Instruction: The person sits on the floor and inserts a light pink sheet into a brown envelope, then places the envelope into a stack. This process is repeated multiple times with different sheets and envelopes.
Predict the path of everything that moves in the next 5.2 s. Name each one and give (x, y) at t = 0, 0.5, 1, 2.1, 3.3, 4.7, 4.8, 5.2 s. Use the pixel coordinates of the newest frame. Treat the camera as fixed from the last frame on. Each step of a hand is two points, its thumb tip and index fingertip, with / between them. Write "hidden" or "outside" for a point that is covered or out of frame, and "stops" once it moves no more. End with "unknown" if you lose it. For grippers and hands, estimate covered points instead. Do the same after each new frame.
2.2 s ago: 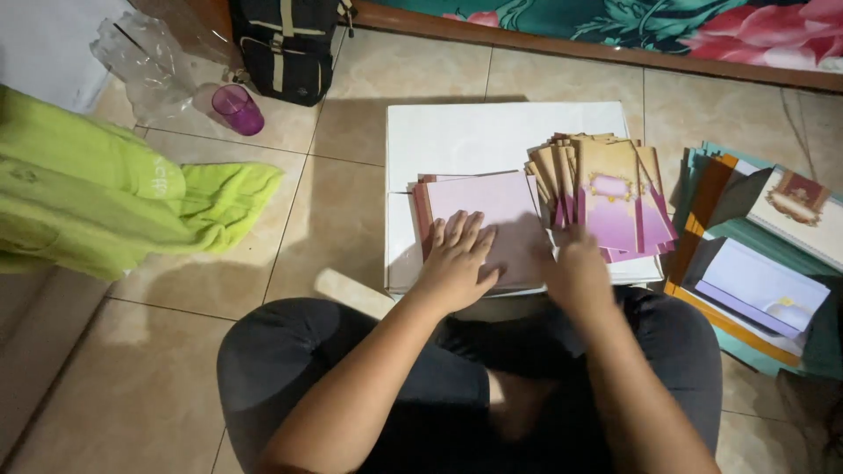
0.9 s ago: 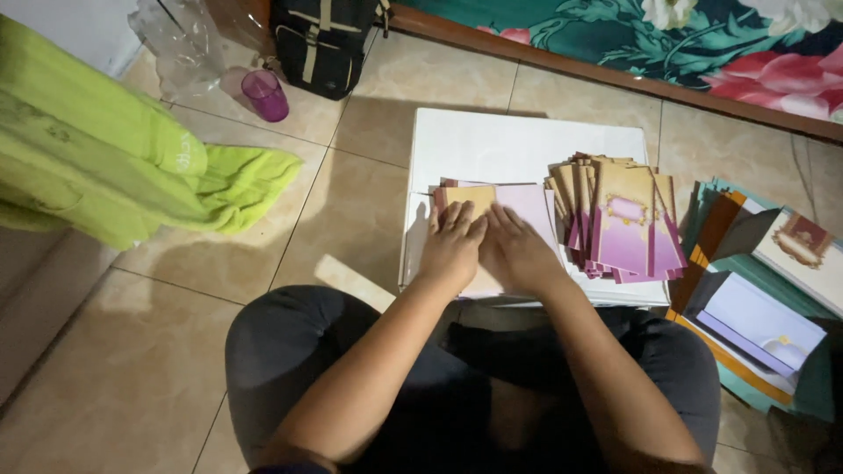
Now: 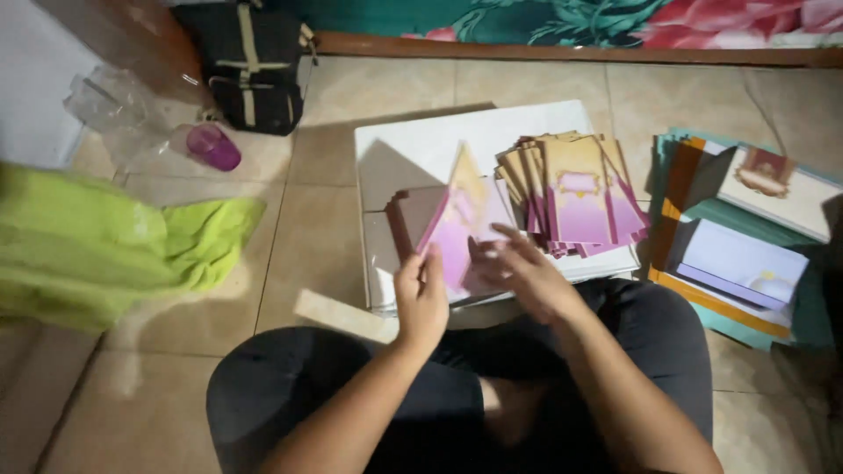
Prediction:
pink and gold invitation card: (454, 217) (483, 195) (573, 199) (579, 200) (579, 200) hidden hidden hidden
pink and gold invitation card: (435, 230) (435, 230) (458, 248) (406, 262) (424, 250) (557, 209) stops
pink and gold invitation card: hidden hidden hidden (468, 235) (468, 235) (441, 246) (438, 248) (443, 242)
left hand: (437, 256)/(444, 269) (461, 251)/(472, 252) (479, 297)/(460, 245) (415, 255)/(406, 212) (450, 264)/(447, 242) (472, 297)/(453, 238) stops
right hand: (504, 249)/(493, 232) (532, 224)/(523, 214) (598, 216)/(615, 188) (452, 298)/(448, 271) (489, 274)/(483, 250) (492, 268)/(513, 244) (492, 269)/(511, 243) (496, 256)/(503, 239)

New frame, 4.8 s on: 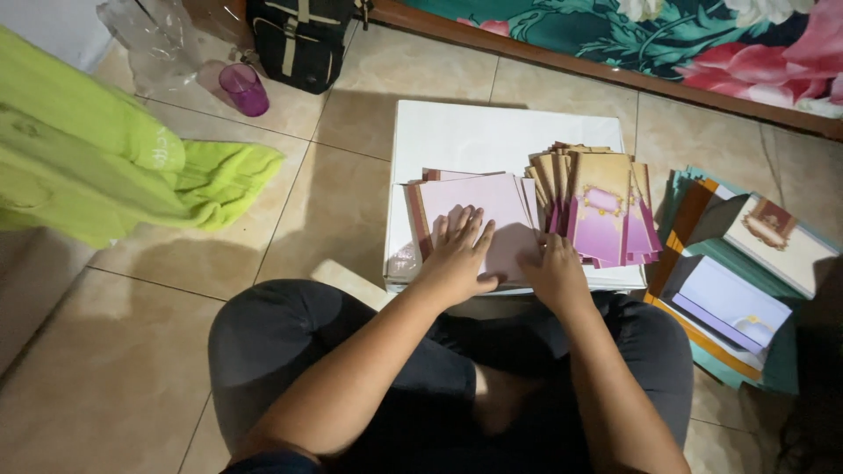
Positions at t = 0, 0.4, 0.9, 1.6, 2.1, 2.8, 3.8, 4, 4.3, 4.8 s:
pink and gold invitation card: (472, 226) (480, 221) (483, 227) (460, 236) (457, 224) (604, 185) (612, 209) stops
pink and gold invitation card: hidden hidden hidden hidden (502, 219) (486, 230) (481, 227) (485, 230) (491, 229) (461, 232)
left hand: (498, 282)/(491, 221) (498, 285)/(488, 219) (484, 246)/(484, 220) (471, 236)/(466, 205) (484, 299)/(493, 257) (530, 273)/(522, 225) (506, 268)/(490, 243) (505, 275)/(489, 239) (488, 257)/(491, 233) (476, 244)/(474, 198)
right hand: (521, 258)/(543, 236) (531, 245)/(541, 230) (515, 253)/(518, 242) (473, 214)/(478, 182) (539, 264)/(528, 241) (622, 206)/(630, 188) (540, 242)/(550, 232) (543, 243)/(548, 224) (549, 245)/(557, 231) (492, 275)/(490, 246)

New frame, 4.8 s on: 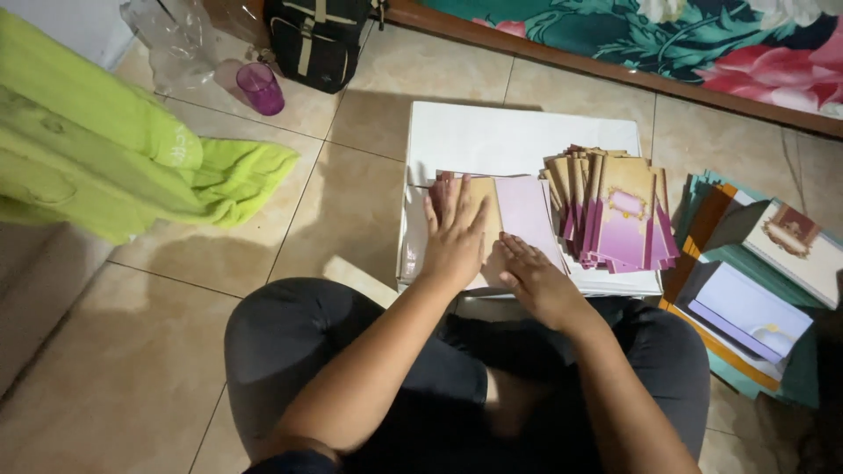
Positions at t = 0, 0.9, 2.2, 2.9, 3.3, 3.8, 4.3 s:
pink and gold invitation card: (472, 232) (462, 230) (609, 205) (609, 205) (609, 205) (609, 205) hidden
pink and gold invitation card: (519, 219) (519, 219) (504, 227) (469, 234) (468, 231) (533, 196) (622, 202)
left hand: (487, 244)/(485, 198) (494, 308)/(492, 270) (506, 275)/(497, 263) (479, 237)/(475, 205) (479, 235)/(472, 199) (486, 233)/(497, 238) (518, 285)/(499, 231)
right hand: (503, 275)/(501, 246) (527, 264)/(525, 251) (589, 222)/(556, 211) (483, 221)/(491, 184) (506, 299)/(498, 270) (554, 241)/(530, 225) (641, 206)/(682, 189)

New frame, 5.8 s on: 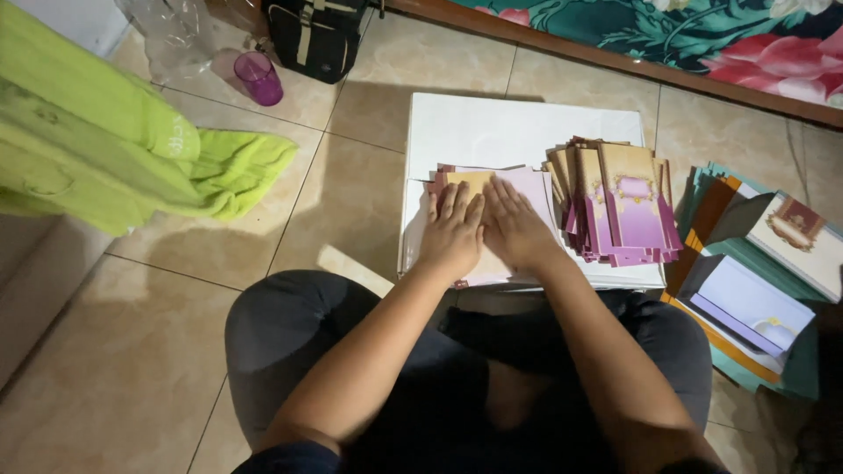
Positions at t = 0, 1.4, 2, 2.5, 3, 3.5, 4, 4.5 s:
pink and gold invitation card: (472, 226) (639, 192) (630, 204) (630, 204) (630, 204) (630, 204) hidden hidden
pink and gold invitation card: hidden (503, 220) (504, 220) (468, 229) (469, 230) (469, 234) (613, 175) (633, 196)
left hand: (482, 227)/(479, 196) (526, 282)/(508, 229) (506, 265)/(496, 250) (487, 230)/(484, 204) (482, 232)/(479, 203) (508, 268)/(501, 246) (542, 273)/(532, 226) (517, 264)/(513, 239)
right hand: (485, 223)/(491, 189) (633, 219)/(653, 205) (589, 219)/(562, 204) (497, 268)/(497, 242) (510, 277)/(497, 241) (538, 266)/(533, 245) (634, 213)/(648, 198) (606, 207)/(581, 210)

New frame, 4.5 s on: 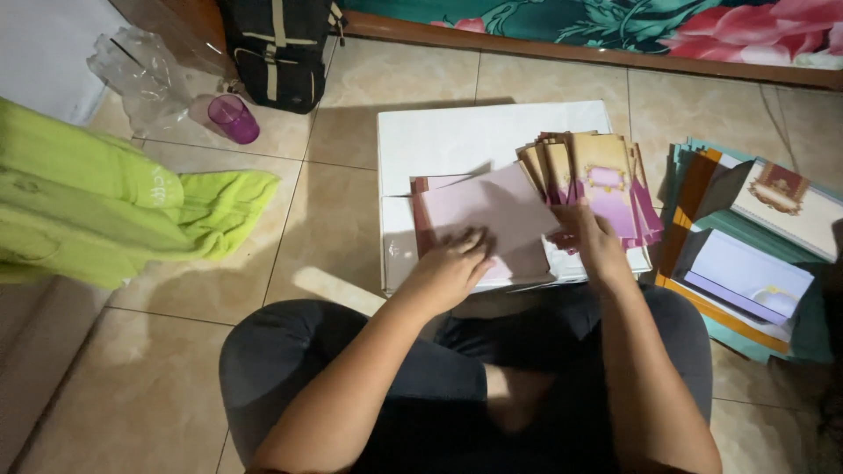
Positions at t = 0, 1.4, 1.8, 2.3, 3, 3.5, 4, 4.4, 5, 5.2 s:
pink and gold invitation card: (485, 217) (454, 233) (513, 208) (587, 192) (583, 198) (583, 198) (583, 198) (583, 198) hidden hidden
pink and gold invitation card: hidden (455, 213) (455, 213) (473, 227) (456, 226) (444, 233) (450, 236) (511, 199) (599, 186) (605, 195)
left hand: (494, 265)/(489, 240) (482, 287)/(457, 224) (475, 245)/(486, 226) (487, 281)/(464, 225) (458, 226)/(451, 197) (457, 238)/(452, 210) (475, 297)/(468, 236) (473, 248)/(482, 220) (489, 282)/(472, 229) (485, 260)/(470, 241)
right hand: (577, 199)/(556, 204) (508, 279)/(497, 260) (515, 234)/(489, 227) (611, 202)/(642, 180) (476, 269)/(476, 241) (459, 217)/(465, 182) (529, 276)/(516, 263) (521, 224)/(511, 210) (593, 199)/(616, 180) (552, 216)/(560, 230)

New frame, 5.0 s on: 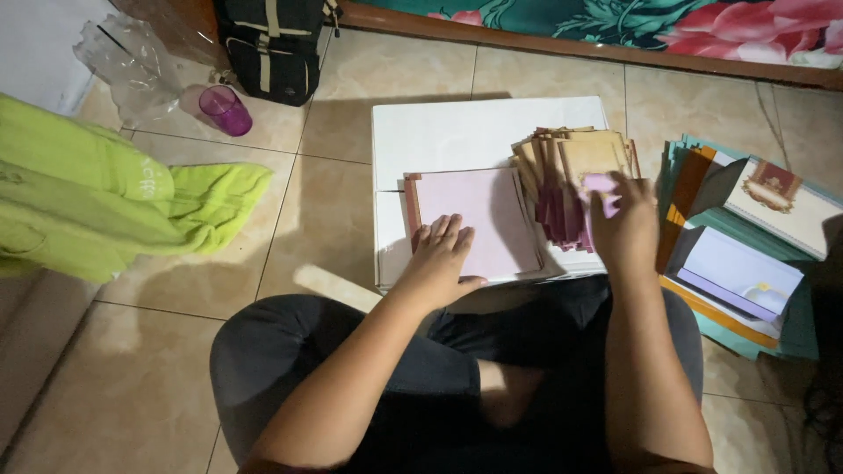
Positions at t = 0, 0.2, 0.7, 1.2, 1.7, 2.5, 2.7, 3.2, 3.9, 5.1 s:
pink and gold invitation card: (472, 224) (474, 219) (453, 219) (442, 228) (443, 227) (592, 168) (600, 190) (619, 191) stops
pink and gold invitation card: hidden hidden (476, 218) (476, 218) (476, 218) (476, 218) (473, 222) (470, 223) (464, 219) (454, 229)
left hand: (488, 281)/(470, 227) (484, 259)/(468, 240) (462, 265)/(471, 241) (451, 239)/(450, 206) (473, 253)/(455, 216) (506, 259)/(506, 226) (488, 270)/(478, 228) (487, 272)/(474, 232) (467, 258)/(466, 252) (482, 255)/(481, 233)
right hand: (591, 197)/(614, 178) (550, 214)/(558, 228) (486, 253)/(478, 232) (465, 243)/(463, 211) (511, 297)/(506, 277) (619, 190)/(629, 170) (627, 200)/(652, 170) (627, 196)/(653, 187) (534, 214)/(498, 209) (676, 181)/(670, 180)

